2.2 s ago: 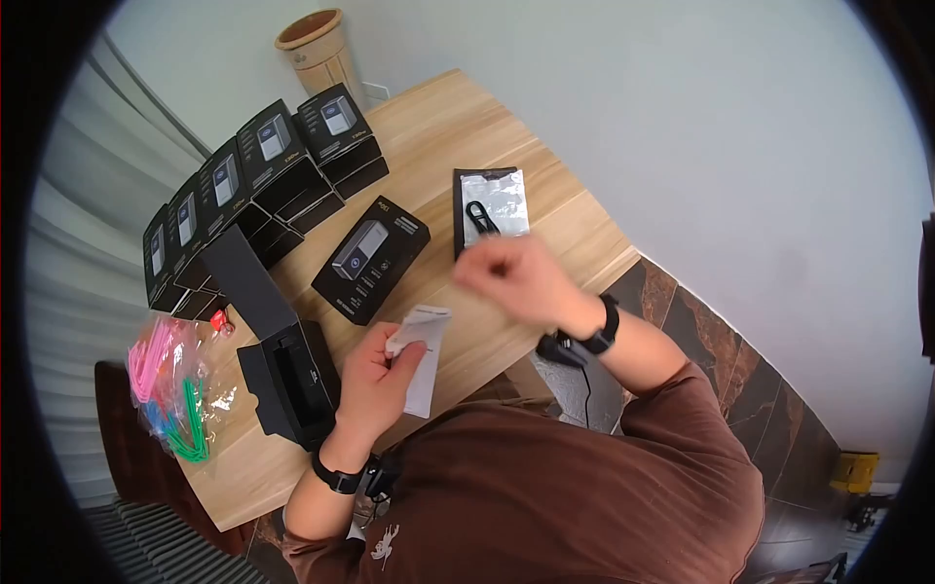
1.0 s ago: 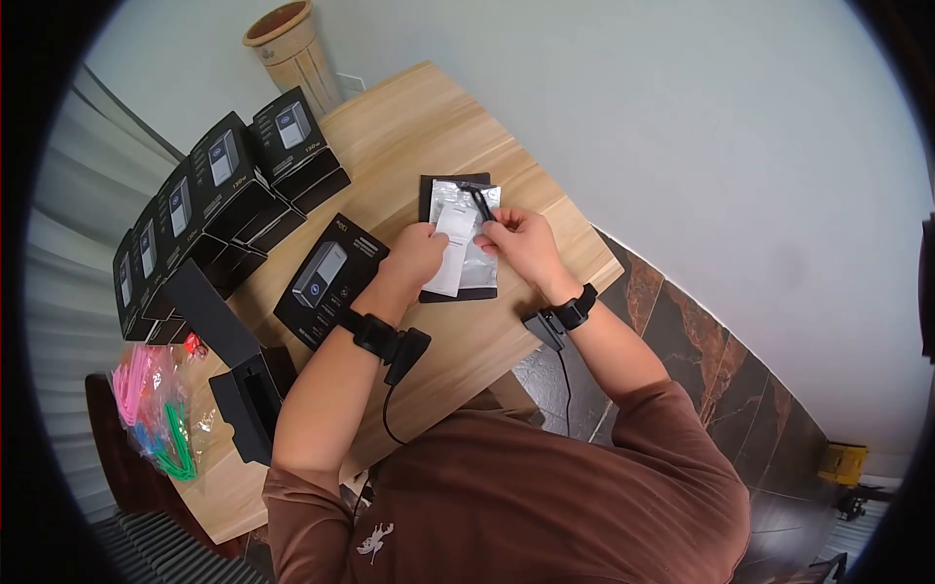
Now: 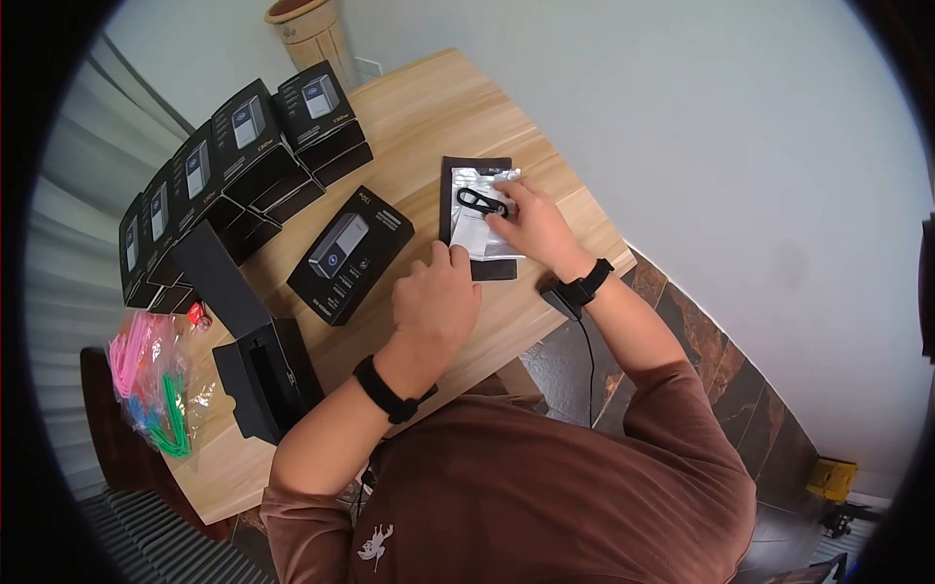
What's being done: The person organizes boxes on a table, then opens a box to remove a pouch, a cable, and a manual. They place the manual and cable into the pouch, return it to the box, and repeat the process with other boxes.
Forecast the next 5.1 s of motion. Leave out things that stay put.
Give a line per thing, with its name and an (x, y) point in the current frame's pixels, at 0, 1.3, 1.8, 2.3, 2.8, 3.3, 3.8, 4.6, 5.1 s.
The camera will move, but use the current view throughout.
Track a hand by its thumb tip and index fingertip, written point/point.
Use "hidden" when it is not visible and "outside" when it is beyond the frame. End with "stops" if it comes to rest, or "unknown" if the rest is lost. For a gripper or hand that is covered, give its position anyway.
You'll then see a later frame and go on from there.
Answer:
dark gray fabric pouch: (481, 255) (457, 192) (474, 191) stops
silver foil packet: (486, 207) (451, 149) (465, 148) stops
coiled black cable: (481, 203) (450, 145) (461, 144) stops
white folded paper manual: (472, 229) (453, 158) (463, 165) stops
left hand: (472, 292)/(456, 268) (316, 446)/(294, 430) (315, 431)/(298, 417) (283, 438)/(256, 432) (310, 439)/(225, 415) (314, 427)/(279, 397) (285, 420)/(286, 409) (294, 436)/(250, 415) (298, 435)/(286, 427)
right hand: (492, 217)/(498, 189) (436, 229)/(409, 174) (366, 310)/(308, 273) (308, 351)/(272, 309) (271, 397)/(254, 381) (285, 399)/(274, 394) (203, 292)/(204, 247) (305, 435)/(294, 428) (312, 431)/(299, 429)

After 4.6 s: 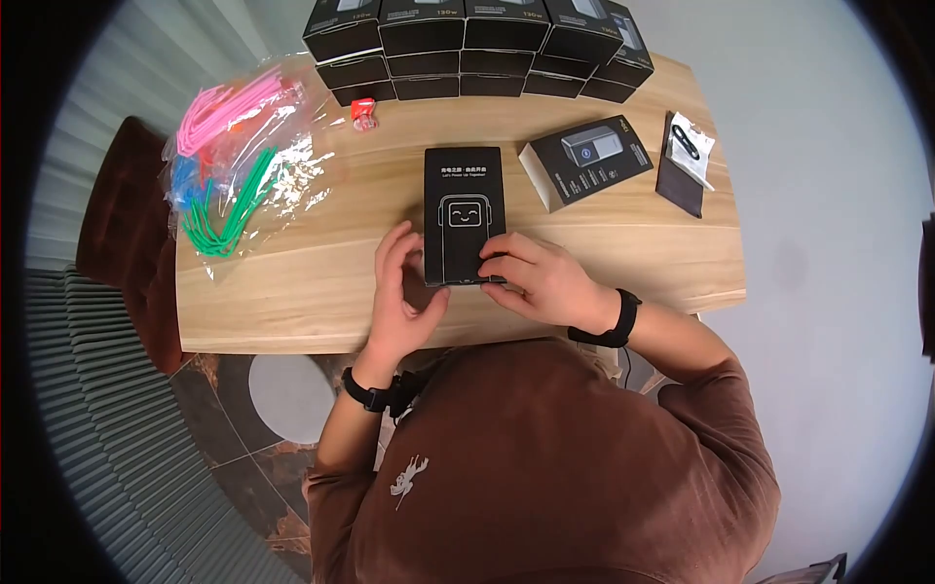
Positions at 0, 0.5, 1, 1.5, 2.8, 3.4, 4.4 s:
black inner box with robot drawing: (465, 215) (467, 215) (478, 212) (458, 190) (371, 211) (224, 314) (210, 310)
black printed box sleeve: (587, 161) (587, 161) (588, 160) (568, 188) (464, 191) (274, 304) (264, 296)
left hand: (441, 288)/(416, 236) (447, 289)/(450, 272) (472, 295)/(458, 246) (453, 262)/(439, 217) (377, 256)/(353, 230) (217, 347)/(212, 339) (387, 220)/(388, 236)
right hand: (491, 289)/(490, 274) (497, 289)/(489, 279) (577, 186)/(580, 140) (598, 231)/(588, 167) (495, 231)/(491, 202) (321, 352)/(306, 326) (632, 90)/(627, 83)

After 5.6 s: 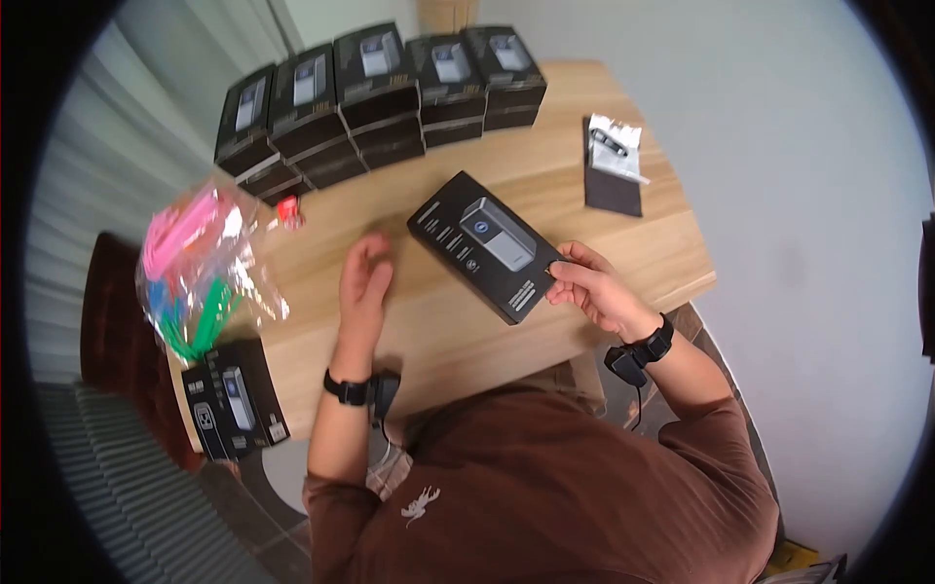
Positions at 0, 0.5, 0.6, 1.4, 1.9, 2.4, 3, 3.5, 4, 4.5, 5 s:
black inner box with robot drawing: hidden hidden hidden (495, 299) (517, 285) (517, 287) (500, 287) (500, 304) (484, 321) (490, 322) (496, 315)
black printed box sleeve: (488, 245) (458, 274) (460, 275) (332, 272) (325, 284) stops
left hand: (385, 261)/(381, 240) (412, 257)/(402, 260) (408, 255)/(398, 266) (278, 280)/(273, 294) (284, 302)/(272, 297) (462, 309)/(450, 282) (453, 342)/(437, 283) (458, 324)/(449, 287) (446, 336)/(430, 307) (428, 348)/(421, 328) (510, 386)/(506, 363)
right hand: (555, 261)/(553, 259) (522, 338)/(537, 262) (514, 352)/(535, 260) (544, 343)/(551, 273) (569, 325)/(564, 258) (564, 332)/(560, 257) (532, 330)/(535, 248) (565, 238)/(553, 225) (528, 206)/(532, 194) (524, 349)/(526, 331) (552, 327)/(540, 307)

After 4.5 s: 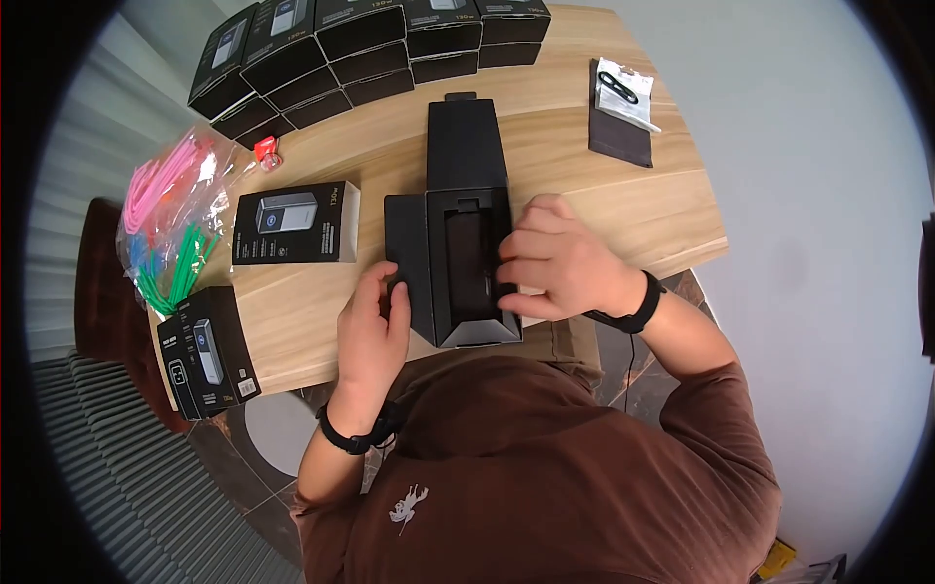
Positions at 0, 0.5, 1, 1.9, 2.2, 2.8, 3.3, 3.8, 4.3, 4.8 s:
black inner box with robot drawing: (470, 266) (479, 260) (462, 237) (468, 264) stops
dark gray fabric pouch: (469, 264) (469, 264) (458, 232) (456, 197) (458, 141) (492, 166) (488, 156) (472, 156) (491, 174) (496, 138)
left hand: (400, 294)/(393, 271) (490, 343)/(487, 315) (478, 324)/(495, 310) (489, 239)/(459, 165) (453, 252)/(478, 187) (510, 238)/(491, 183) (421, 176)/(466, 179) (437, 200)/(440, 191) (433, 205)/(436, 196) (393, 171)/(405, 148)
right hand: (508, 299)/(511, 277) (543, 278)/(530, 253) (501, 238)/(489, 206) (477, 217)/(455, 151) (522, 130)/(509, 94) (521, 163)/(513, 122) (555, 106)/(549, 80) (539, 112)/(527, 110) (561, 144)/(568, 130) (613, 112)/(563, 95)

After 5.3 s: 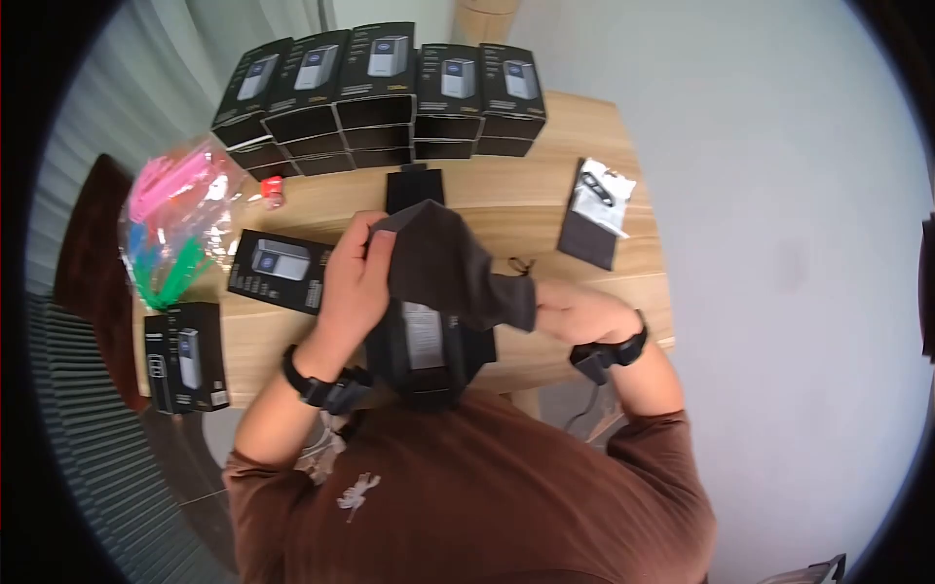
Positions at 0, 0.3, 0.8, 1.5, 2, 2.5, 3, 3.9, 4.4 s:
dark gray fabric pouch: (589, 234) (589, 234) (589, 234) (589, 234) (589, 234) (589, 234) (589, 234) (591, 231) (617, 230)
silver foil packet: (602, 194) (602, 194) (602, 194) (602, 194) (602, 194) (602, 194) (602, 194) (609, 194) (633, 193)
coiled black cable: (596, 188) (596, 188) (596, 188) (596, 188) (596, 188) (596, 188) (596, 188) (604, 188) (629, 187)
white folded paper manual: (596, 206) (596, 206) (596, 206) (596, 206) (596, 206) (596, 206) (596, 206) (603, 204) (629, 203)
dark gray fabric pouch: (450, 269) (460, 276) (451, 269) (449, 288) (451, 270) (417, 230) (513, 219) (534, 252) (534, 252)
silver foil packet: hidden hidden hidden hidden hidden (592, 330) (580, 306) (582, 301) (616, 294)
left hand: (385, 228)/(390, 227) (405, 241)/(406, 237) (377, 245)/(387, 234) (398, 258)/(400, 245) (376, 235)/(392, 231) (362, 211)/(389, 185) (472, 255)/(493, 240) (476, 372)/(486, 363) (469, 374)/(479, 365)
right hand: (517, 317)/(491, 304) (492, 296)/(471, 268) (495, 306)/(477, 280) (462, 315)/(448, 297) (503, 292)/(484, 273) (568, 285)/(555, 301) (566, 215)/(559, 219) (583, 249)/(587, 232) (625, 248)/(630, 229)

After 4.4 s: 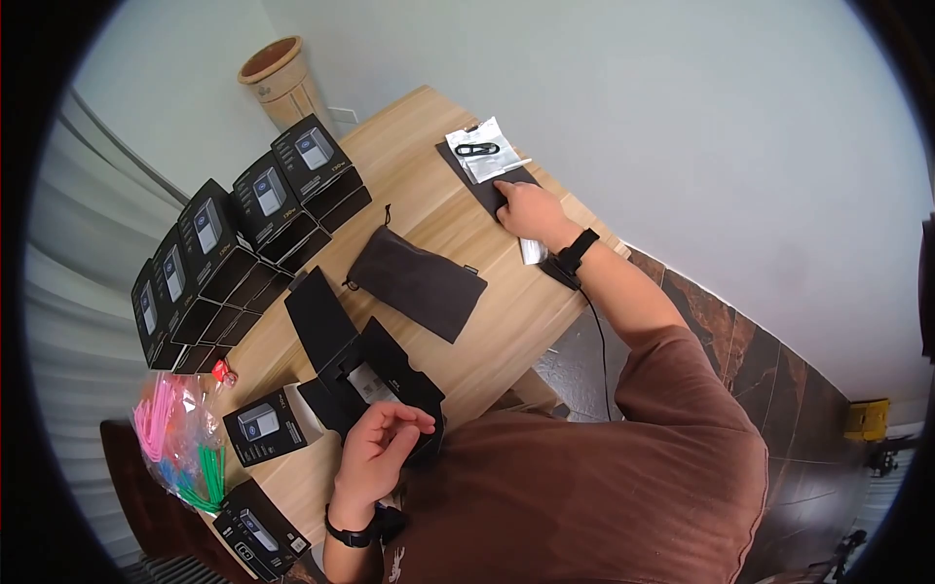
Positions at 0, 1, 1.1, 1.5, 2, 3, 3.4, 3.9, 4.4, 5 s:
black inner box with robot drawing: (375, 385) (374, 402) (380, 400) (377, 395) (379, 397) (347, 422) (347, 422) (366, 407) (361, 397) (354, 400)
dark gray fabric pouch: (416, 283) (404, 246) (412, 242) stops
silver foil packet: (532, 250) (465, 337) (464, 389) (486, 385) (486, 381) (443, 423) (463, 428) (477, 259) (474, 277) (440, 334)
white folded paper manual: (370, 385) (370, 385) (370, 385) (374, 394) (380, 401) (311, 419) (325, 408) (412, 233) (396, 220) (396, 220)
left hand: (413, 430)/(415, 419) (362, 421)/(358, 408) (378, 415)/(359, 391) (396, 421)/(358, 372) (385, 411)/(361, 372) (359, 433)/(339, 414) (377, 422)/(362, 395) (388, 421)/(370, 396) (388, 426)/(378, 412) (392, 431)/(384, 411)
right hand: (507, 207)/(501, 185) (413, 300)/(406, 280) (404, 372)/(391, 352) (431, 383)/(416, 367) (435, 371)/(418, 361) (383, 419)/(377, 392) (382, 415)/(374, 398) (422, 223)/(437, 231) (415, 246)/(416, 215) (364, 268)/(365, 277)

